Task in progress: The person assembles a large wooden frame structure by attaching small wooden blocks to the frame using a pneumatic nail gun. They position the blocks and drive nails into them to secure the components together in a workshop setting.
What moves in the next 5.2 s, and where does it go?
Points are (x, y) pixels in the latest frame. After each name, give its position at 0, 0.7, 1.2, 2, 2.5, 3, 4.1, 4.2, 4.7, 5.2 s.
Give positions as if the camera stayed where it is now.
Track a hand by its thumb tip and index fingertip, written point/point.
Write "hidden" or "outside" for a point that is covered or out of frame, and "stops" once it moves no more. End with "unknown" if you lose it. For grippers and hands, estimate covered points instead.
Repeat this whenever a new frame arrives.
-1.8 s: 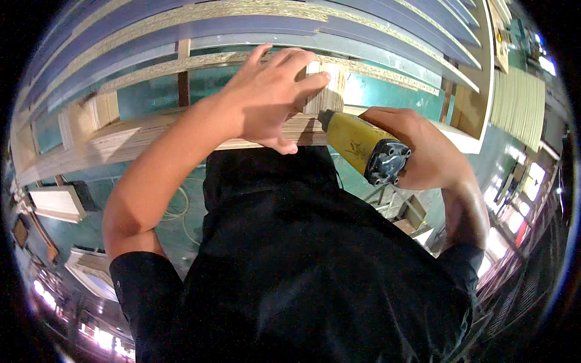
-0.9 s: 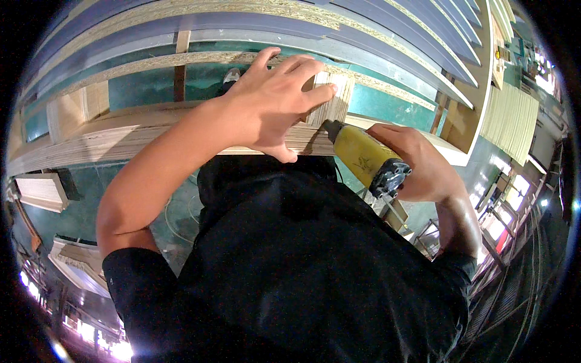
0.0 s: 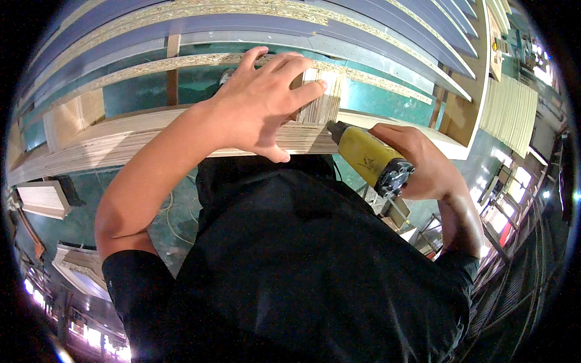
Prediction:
yellow pneumatic nail gun: (372, 159) (362, 190) (304, 181) (233, 180) (73, 243) (44, 173) (237, 233) (243, 247) (267, 282) (275, 274)
left hand: (280, 145)/(325, 85) (281, 149)/(317, 80) (116, 175)/(106, 155) (69, 159)/(62, 140) (70, 163)/(49, 129) (75, 161)/(56, 124) (69, 142)/(66, 122) (62, 136)/(59, 116) (158, 167)/(162, 154) (211, 241)/(211, 241)
right hand: (384, 180)/(366, 140) (371, 203)/(360, 176) (298, 181)/(302, 180) (236, 182)/(244, 177) (113, 251)/(87, 202) (80, 188)/(64, 141) (231, 224)/(233, 225) (234, 234)/(235, 236) (257, 272)/(263, 276) (266, 266)/(274, 271)

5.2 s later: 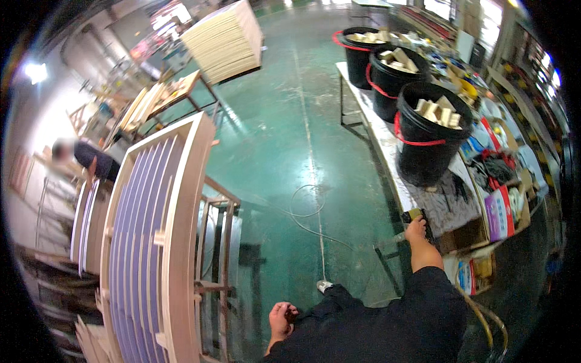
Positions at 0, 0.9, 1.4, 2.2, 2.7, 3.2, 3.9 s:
left hand: (285, 304)/(289, 304) (278, 346)/(280, 346) (248, 347)/(254, 350) (266, 333)/(266, 335) (246, 334)/(249, 335) (246, 333)/(250, 333) (213, 331)/(217, 326)
right hand: (412, 229)/(423, 215) (334, 297)/(341, 300) (313, 314)/(321, 314) (327, 282)/(341, 284) (270, 332)/(273, 328) (263, 305)/(263, 295) (260, 323)/(274, 317)

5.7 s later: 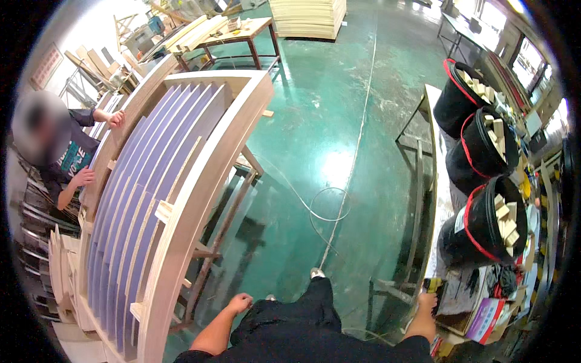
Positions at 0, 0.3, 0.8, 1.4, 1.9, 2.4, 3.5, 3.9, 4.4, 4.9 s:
curved purple-faced chipboard slat: hidden hidden hidden (86, 200) (100, 232) (120, 267) (144, 278) (146, 282) (149, 277) (150, 279)
left hand: (247, 301)/(246, 304) (283, 291)/(281, 290) (225, 292)/(225, 290) (136, 325)/(136, 325) (122, 291)/(120, 289) (127, 278)/(120, 272) (144, 297)/(143, 294) (144, 300)/(142, 298) (146, 306)/(141, 302) (147, 308)/(141, 305)
right hand: (420, 297)/(432, 296) (426, 286)/(431, 288) (352, 257)/(355, 257) (142, 210)/(127, 203) (125, 192)/(119, 183) (147, 219)/(139, 214) (158, 246)/(152, 243) (155, 249)/(150, 246) (155, 257)/(150, 254) (154, 261)/(149, 257)

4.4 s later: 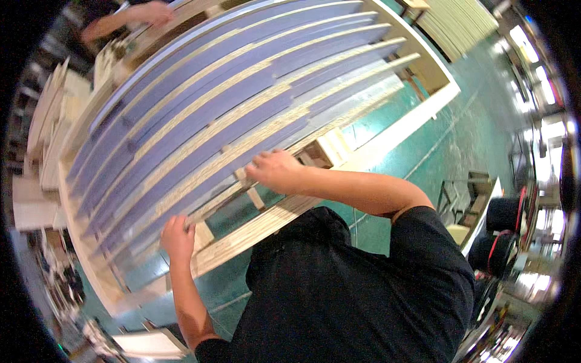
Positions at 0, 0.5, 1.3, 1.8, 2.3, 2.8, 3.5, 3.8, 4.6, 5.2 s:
curved purple-faced chipboard slat: (227, 193) (224, 195) (224, 195) (225, 197) (224, 197) (227, 194) (246, 182) stops
curved purple-faced chipboard slat: hidden hidden hidden hidden hidden hidden (219, 154) (236, 151) (226, 153) (222, 154)
left hand: (192, 224)/(185, 216) (190, 226)/(182, 220) (191, 226)/(183, 220) (192, 226)/(184, 220) (195, 224)/(187, 219) (196, 225)/(188, 218) (214, 178)/(198, 159) (228, 169)/(219, 156) (214, 173)/(205, 156) (210, 176)/(202, 160)
right hand: (264, 176)/(256, 168) (260, 182)/(253, 172) (262, 180)/(254, 172) (263, 178)/(258, 171) (266, 176)/(259, 169) (267, 176)/(259, 168) (248, 135)/(235, 123) (270, 139)/(254, 125) (263, 144)/(246, 135) (254, 147)/(241, 140)

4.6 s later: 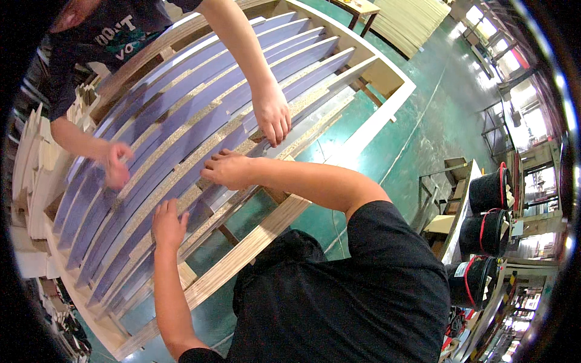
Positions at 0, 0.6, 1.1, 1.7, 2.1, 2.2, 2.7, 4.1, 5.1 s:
left hand: (185, 214)/(174, 200) (182, 218)/(171, 204) (183, 216)/(172, 202) (183, 219)/(174, 206) (195, 202)/(190, 194) (194, 201)/(189, 193) (202, 202)/(191, 192) (197, 199)/(191, 191) (192, 201)/(191, 193)
right hand: (224, 180)/(207, 174) (217, 185)/(203, 180) (220, 182)/(205, 178) (214, 181)/(205, 175) (227, 173)/(220, 160) (227, 173)/(219, 159) (225, 172)/(215, 160) (230, 169)/(219, 157) (226, 177)/(217, 163)

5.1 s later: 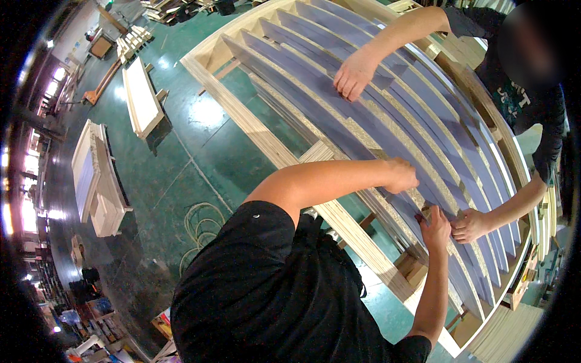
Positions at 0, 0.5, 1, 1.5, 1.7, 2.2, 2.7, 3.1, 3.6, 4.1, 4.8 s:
yellow pneumatic nail gun: hidden hidden hidden hidden hidden outside outside outside (315, 332) (367, 178) (364, 164)
curved purple-faced chipboard slat: (418, 200) (417, 197) (419, 198) (418, 197) (416, 192) (439, 198) (431, 197) (423, 197) (407, 195) hidden hidden
left hand: (402, 188)/(407, 185) (393, 187)/(402, 176) (394, 187)/(402, 175) (393, 184)/(401, 174) (392, 177)/(398, 168) (392, 154)/(405, 146) (414, 213)/(434, 205) (338, 314)/(344, 314) (324, 212)/(326, 205) (317, 172)/(338, 148) (319, 169)/(336, 152)
right hand: (421, 220)/(433, 212) (411, 213)/(424, 205) (413, 214)/(425, 207) (413, 212)/(424, 206) (412, 209)/(421, 201) (324, 307)/(331, 310) (240, 362)/outside (241, 362)/(240, 362) (306, 329)/(313, 325) (361, 216)/(379, 172) (355, 179)/(362, 164)

